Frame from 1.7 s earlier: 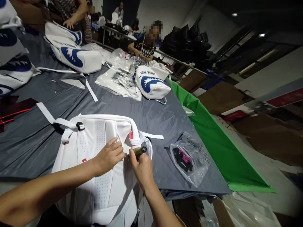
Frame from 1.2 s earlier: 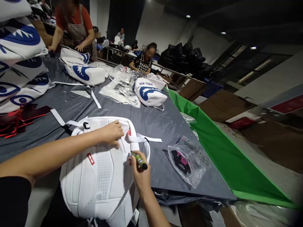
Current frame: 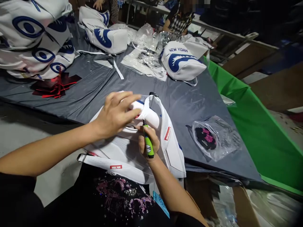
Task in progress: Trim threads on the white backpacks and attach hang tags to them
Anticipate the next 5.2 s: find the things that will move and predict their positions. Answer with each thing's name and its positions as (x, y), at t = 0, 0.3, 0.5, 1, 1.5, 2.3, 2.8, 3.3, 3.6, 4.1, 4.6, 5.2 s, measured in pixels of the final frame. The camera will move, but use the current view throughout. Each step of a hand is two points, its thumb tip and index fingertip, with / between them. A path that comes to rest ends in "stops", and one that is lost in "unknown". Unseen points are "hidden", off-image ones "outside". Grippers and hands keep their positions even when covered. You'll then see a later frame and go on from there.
white backpack: (135, 142) (134, 140) (135, 137) (134, 136) (132, 136) (131, 133) (130, 134) (130, 134) (130, 134) (135, 135) (139, 137) (135, 134)
green thread trimmer pen: (148, 143) (145, 121) (143, 130) (146, 121) (142, 118) (139, 116) (137, 118) (138, 117) (136, 117) (136, 118) (137, 119) (126, 114)
left hand: (131, 119)/(140, 109) (133, 111)/(140, 89) (131, 117)/(144, 95) (130, 114)/(142, 96) (131, 112)/(140, 96) (130, 108)/(136, 95) (130, 108)/(136, 95) (129, 109)/(136, 95) (128, 110)/(136, 95) (121, 112)/(135, 95) (117, 109)/(127, 89) (116, 108)/(126, 91)
right hand: (140, 135)/(142, 126) (140, 118)/(141, 111) (137, 127)/(137, 120) (139, 120)/(139, 115) (137, 117)/(135, 115) (135, 118)/(131, 117) (135, 119)/(131, 118) (135, 119)/(131, 117) (135, 118)/(132, 117) (133, 119)/(130, 118) (134, 118)/(129, 114) (122, 112)/(119, 109)

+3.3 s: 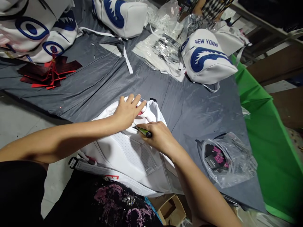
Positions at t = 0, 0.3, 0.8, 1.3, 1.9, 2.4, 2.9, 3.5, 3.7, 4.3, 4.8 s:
white backpack: (130, 149) (129, 149) (134, 149) (137, 152) (135, 151) stops
green thread trimmer pen: (143, 131) (141, 131) (140, 133) (142, 134) (129, 125) (128, 124) (133, 123) (129, 123) (131, 123) (128, 121) (128, 121)
left hand: (134, 117)/(145, 102) (132, 119)/(145, 101) (123, 120)/(143, 101) (119, 116)/(135, 93) (117, 115)/(132, 94) (117, 115)/(132, 94) (119, 113)/(132, 95) stops
right hand: (140, 133)/(135, 129) (140, 132)/(135, 129) (137, 134)/(133, 130) (138, 134)/(133, 127) (125, 124)/(122, 118) (124, 122)/(121, 117) (129, 123)/(126, 120) (126, 123)/(123, 119) stops

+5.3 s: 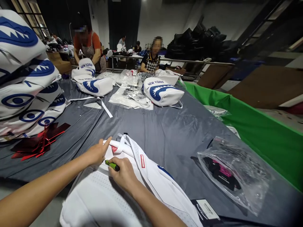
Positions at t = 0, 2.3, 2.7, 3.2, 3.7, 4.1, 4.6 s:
white backpack: (125, 189) hidden (124, 198) stops
green thread trimmer pen: (113, 166) hidden (188, 195) outside (137, 215) (129, 181) (134, 171)
black and pink hang tag: hidden (221, 173) (171, 169) (123, 204) (110, 185) (112, 177) (111, 173)
right hand: (109, 167)/(105, 164) (222, 179)/(217, 179) (186, 186)/(175, 178) (129, 226)/(121, 219) (128, 200)/(115, 191) (121, 175)/(116, 177) (120, 169)/(123, 175)

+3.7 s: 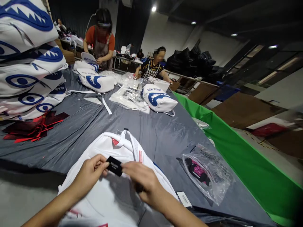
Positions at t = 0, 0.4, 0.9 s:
green thread trimmer pen: (139, 187) (131, 165) (137, 157)
black and pink hang tag: (115, 166) (116, 161) (116, 157)
left hand: (112, 161)/(109, 165) (108, 161)/(109, 163) (104, 165)/(110, 162)
right hand: (131, 177)/(121, 169) (124, 160)/(120, 161) (125, 154)/(126, 160)

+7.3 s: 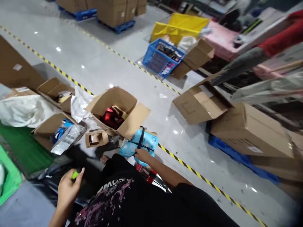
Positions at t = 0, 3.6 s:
green thread trimmer pen: (75, 175) outside
left hand: (83, 169)/(78, 179) outside

